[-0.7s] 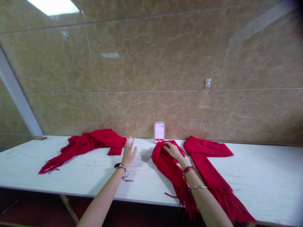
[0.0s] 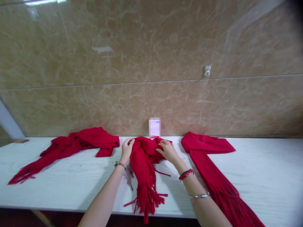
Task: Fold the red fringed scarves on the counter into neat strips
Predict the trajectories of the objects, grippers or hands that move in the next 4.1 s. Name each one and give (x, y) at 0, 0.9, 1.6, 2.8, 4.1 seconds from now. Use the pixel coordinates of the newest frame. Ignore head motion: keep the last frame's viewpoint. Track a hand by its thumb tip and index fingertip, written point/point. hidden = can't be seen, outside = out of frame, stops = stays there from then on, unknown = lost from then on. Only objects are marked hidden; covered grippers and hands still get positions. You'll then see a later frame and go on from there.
red fringed scarf: (144, 159) (145, 155) (149, 151) (152, 163) (151, 159)
left hand: (134, 140)/(136, 139) (135, 143)/(138, 140) (140, 145)/(141, 141) (150, 153)/(150, 152) (145, 144)/(145, 146)
right hand: (157, 148)/(157, 145) (157, 146)/(158, 138) (169, 139)/(166, 137) (154, 149)/(152, 150) (153, 148)/(150, 146)

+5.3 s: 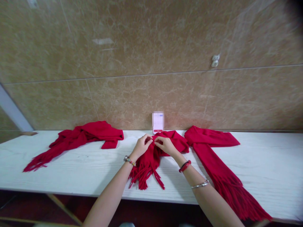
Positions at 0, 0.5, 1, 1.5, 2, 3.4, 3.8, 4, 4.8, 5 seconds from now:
red fringed scarf: (155, 152) (155, 147) (157, 144) (158, 147) (159, 145) (160, 139) (159, 141) (159, 142) (156, 141) (156, 144)
left hand: (152, 140)/(152, 140) (146, 139)/(148, 134) (135, 139)/(139, 131) (149, 141)/(153, 136) (151, 141)/(152, 134) (142, 134)/(143, 135) (130, 134)/(131, 134) (146, 141)/(146, 134) (129, 132)/(132, 130) (141, 137)/(145, 134)
right hand: (155, 143)/(154, 143) (157, 140)/(160, 141) (164, 132)/(165, 135) (157, 138)/(159, 140) (162, 134)/(163, 137) (184, 125)/(182, 132) (184, 125)/(182, 130) (172, 129)/(172, 128) (177, 132)/(179, 132) (164, 137)/(163, 131)

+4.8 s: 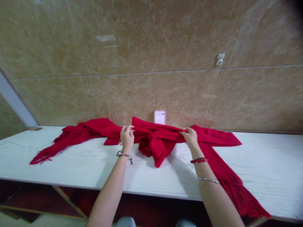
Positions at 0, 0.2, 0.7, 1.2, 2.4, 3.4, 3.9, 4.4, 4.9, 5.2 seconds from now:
red fringed scarf: (158, 139) (157, 142) (155, 136) (161, 144) (160, 144) stops
left hand: (130, 129)/(134, 127) (143, 134)/(146, 131) (130, 128)/(132, 127) (156, 146)/(158, 139) (148, 138)/(152, 133) (144, 132)/(142, 129) (151, 140)/(154, 141) (143, 133)/(147, 132) (143, 137)/(149, 132) (145, 134)/(150, 130)
right hand: (178, 130)/(180, 131) (165, 134)/(165, 129) (180, 125)/(179, 125) (166, 134)/(163, 127) (165, 139)/(161, 136) (163, 137)/(161, 135) (163, 140)/(161, 138) (173, 128)/(173, 131) (168, 138)/(165, 137) (170, 138)/(167, 136)

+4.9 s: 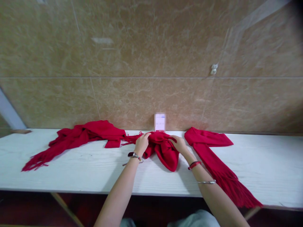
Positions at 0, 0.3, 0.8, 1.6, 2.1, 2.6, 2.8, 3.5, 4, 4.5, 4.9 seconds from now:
red fringed scarf: (160, 147) (161, 146) (162, 147) (162, 148) (165, 147) (160, 135) (160, 135) (159, 150) (159, 134) (163, 156) (163, 155)
left hand: (146, 138)/(151, 134) (148, 136)/(152, 132) (147, 135)/(152, 131) (149, 139)/(152, 136) (158, 131)/(163, 132) (144, 123)/(148, 122) (142, 122)/(145, 121) (151, 126)/(154, 127) (136, 119)/(137, 118) (158, 141)/(163, 137) (161, 136)/(164, 138)
right hand: (170, 140)/(167, 139) (172, 140)/(169, 138) (174, 140)/(172, 135) (166, 141)/(166, 141) (169, 134)/(168, 134) (178, 123)/(178, 125) (179, 123)/(178, 125) (160, 140)/(162, 140) (191, 118)/(190, 119) (173, 140)/(168, 136) (179, 145)/(172, 141)

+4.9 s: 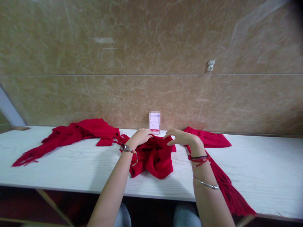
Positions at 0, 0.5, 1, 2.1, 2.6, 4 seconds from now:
red fringed scarf: (152, 155) (151, 147) (152, 151) (156, 151) (151, 138) (152, 144)
left hand: (152, 135)/(155, 137) (140, 124)/(142, 125) (133, 129)/(135, 129) (148, 128)/(150, 130) (129, 118)/(130, 122) (132, 125)/(135, 125)
right hand: (168, 145)/(162, 141) (167, 127)/(166, 128) (173, 135)/(170, 135) (165, 133)/(165, 132) (174, 125)/(173, 125) (170, 130)/(169, 130)

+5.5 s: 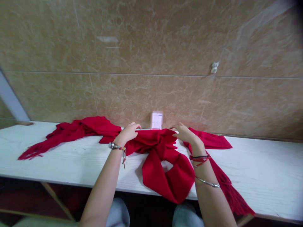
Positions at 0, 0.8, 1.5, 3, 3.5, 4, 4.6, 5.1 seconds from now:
red fringed scarf: (160, 153) (159, 147) (160, 159) (161, 159) (161, 142) (162, 152) (156, 134) (160, 145)
left hand: (136, 132)/(141, 130) (130, 122)/(134, 121) (146, 142)/(151, 139) (159, 141)/(159, 142) (136, 124)/(137, 125) (151, 141)/(153, 140) (135, 117)/(137, 117) (154, 139)/(157, 136)
right hand: (174, 134)/(169, 130) (186, 123)/(183, 124) (167, 143)/(166, 140) unknown

